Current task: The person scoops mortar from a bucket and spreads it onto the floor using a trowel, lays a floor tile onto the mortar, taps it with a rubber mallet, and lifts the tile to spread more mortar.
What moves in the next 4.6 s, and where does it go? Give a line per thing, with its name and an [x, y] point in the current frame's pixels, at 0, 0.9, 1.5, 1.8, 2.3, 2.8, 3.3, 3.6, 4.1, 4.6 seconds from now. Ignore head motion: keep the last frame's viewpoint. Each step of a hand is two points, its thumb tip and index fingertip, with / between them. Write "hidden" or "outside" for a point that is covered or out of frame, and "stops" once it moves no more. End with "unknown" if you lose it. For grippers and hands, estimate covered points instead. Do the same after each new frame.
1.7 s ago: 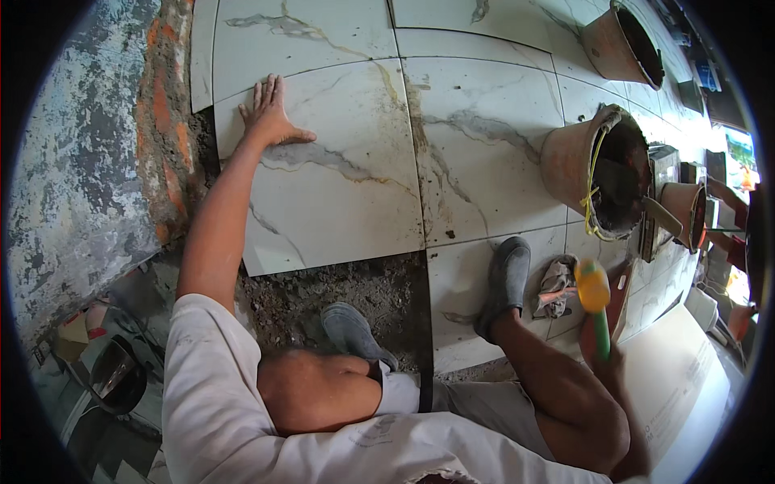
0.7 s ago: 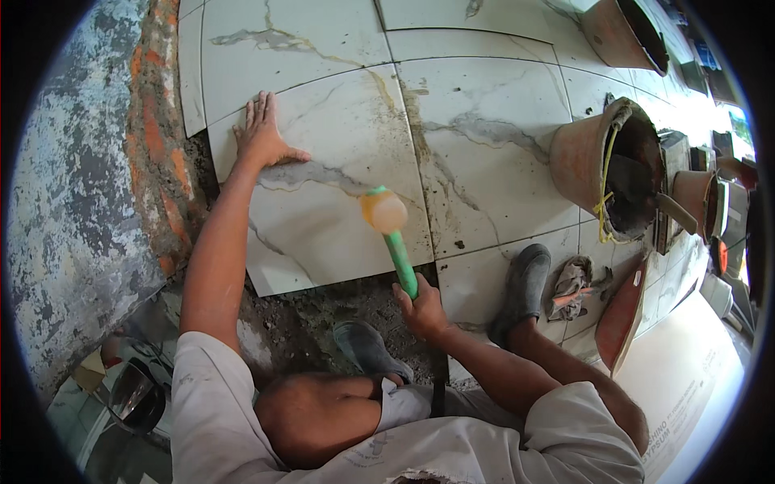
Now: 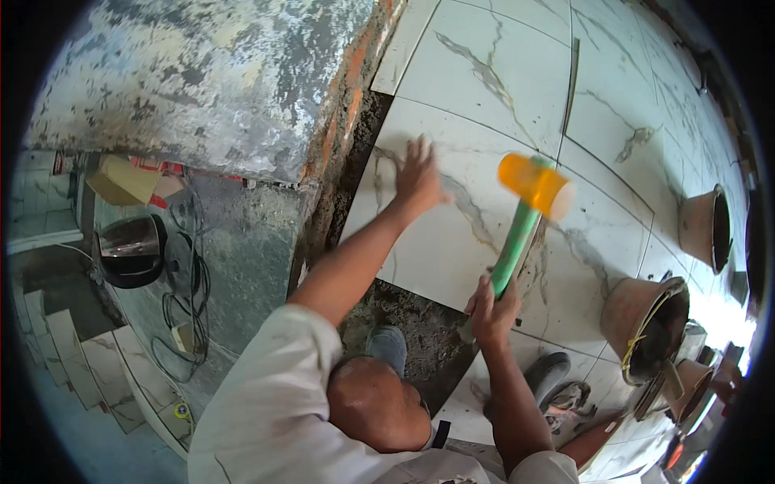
rubber mallet with orange head and green handle: [521, 227] [548, 247] [450, 308] [431, 315] [425, 278] [450, 258] [533, 215] [544, 211] [498, 265] [524, 290]
white marble-patterned floor tile: [446, 206] [451, 210] [460, 213] [459, 211] [456, 212] [450, 204] stops
left hand: [451, 201]/[431, 141] [474, 223]/[503, 156] [465, 191]/[500, 136] [467, 189]/[495, 128] [466, 184]/[492, 124] [477, 180]/[494, 125] [476, 184]/[495, 125] [471, 186]/[486, 130] [440, 232]/[428, 187] [427, 239]/[419, 203]
right hand: [477, 277]/[480, 279] [514, 285]/[516, 288] [447, 352]/[458, 354] [435, 349]/[447, 349] [417, 322]/[425, 326] [431, 295]/[430, 304] [504, 242]/[500, 258] [515, 240]/[504, 256] [464, 297]/[456, 311] [486, 312]/[484, 313]

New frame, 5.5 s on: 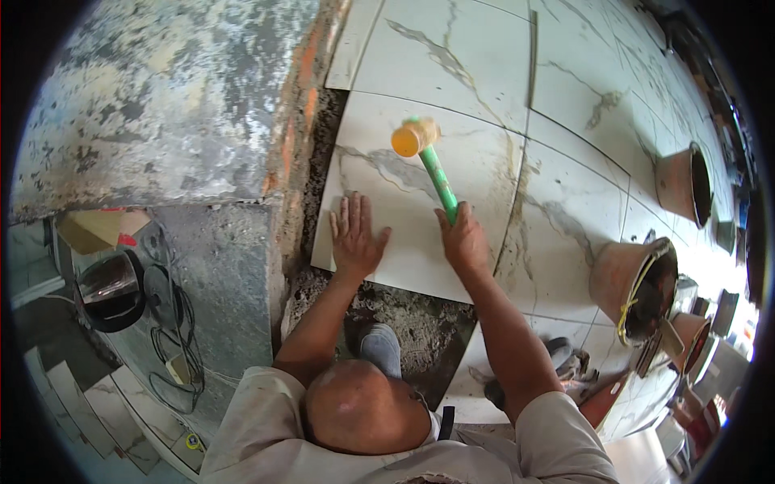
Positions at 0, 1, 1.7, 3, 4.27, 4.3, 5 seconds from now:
rubber mallet with orange head and green handle: [432, 167] [471, 238] [488, 258] [425, 163] [578, 249] stops
left hand: [386, 228]/[360, 197] [382, 255]/[331, 218] [371, 264]/[323, 224] [388, 125]/[377, 94] [314, 266]/[312, 267] [311, 263]/[310, 263] [309, 253]/[314, 259]
right hand: [436, 212]/[455, 214] [502, 256]/[514, 239] [515, 289]/[524, 278] [426, 208]/[433, 209] [476, 301]/[469, 305] [478, 300]/[469, 303] [483, 291]/[469, 301]

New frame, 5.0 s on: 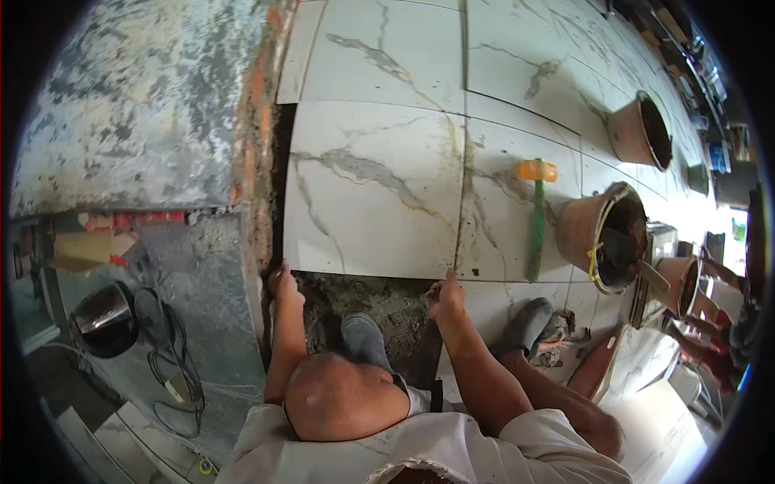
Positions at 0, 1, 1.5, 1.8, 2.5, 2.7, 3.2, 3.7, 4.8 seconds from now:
white marble-patterned floor tile: [375, 184] [377, 185] [480, 102] [528, 61] [521, 85] [530, 89] [530, 100] [541, 104] [536, 99]
metal trowel with wooden handle: [627, 254] [627, 254] [627, 254] [627, 254] [627, 254] [627, 254] [627, 254] [627, 254] [630, 236]
left hand: [284, 260]/[290, 265] [281, 271]/[286, 256] [352, 124]/[361, 112] [439, 54]/[436, 55] [462, 103]/[460, 99] [475, 109]/[471, 103] [489, 139]/[487, 142] [481, 156]/[470, 154] [598, 206]/[581, 201]
right hand: [452, 267]/[440, 279] [471, 234]/[465, 251] [599, 169]/[587, 187] [618, 125]/[611, 146] [585, 114]/[586, 134] [585, 123]/[584, 129] [590, 161]/[583, 143] [614, 143]/[611, 134] [633, 252]/[629, 255]

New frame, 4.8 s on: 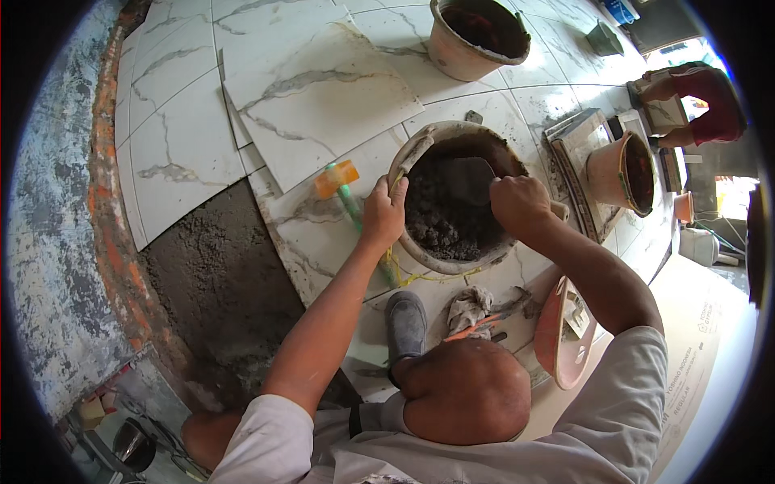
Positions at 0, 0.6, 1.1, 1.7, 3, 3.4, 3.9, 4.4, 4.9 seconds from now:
metal trowel with wooden handle: [478, 185] [477, 203] [460, 221] [284, 273] [219, 249] [526, 206] [498, 196] [513, 183] [276, 268]
left hand: [406, 179]/[395, 180] [417, 178]/[404, 177] [179, 358]/[175, 340] [190, 397]/[168, 391] stops
right hand: [502, 197]/[501, 201] [501, 223]/[508, 227] [493, 241]/[499, 236] [314, 270]/[313, 262] [241, 242]/[246, 227] [562, 217]/[573, 210] [520, 211]/[524, 206] [543, 225]/[551, 222] [307, 274]/[325, 256]

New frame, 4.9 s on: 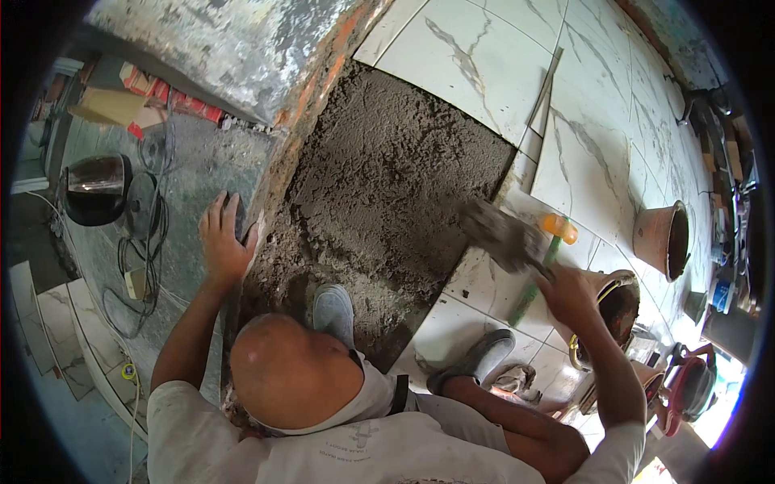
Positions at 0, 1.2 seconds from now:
metal trowel with wooden handle: [509, 242] [477, 153]
right hand: [539, 277]/[550, 277] [484, 182]/[495, 186]

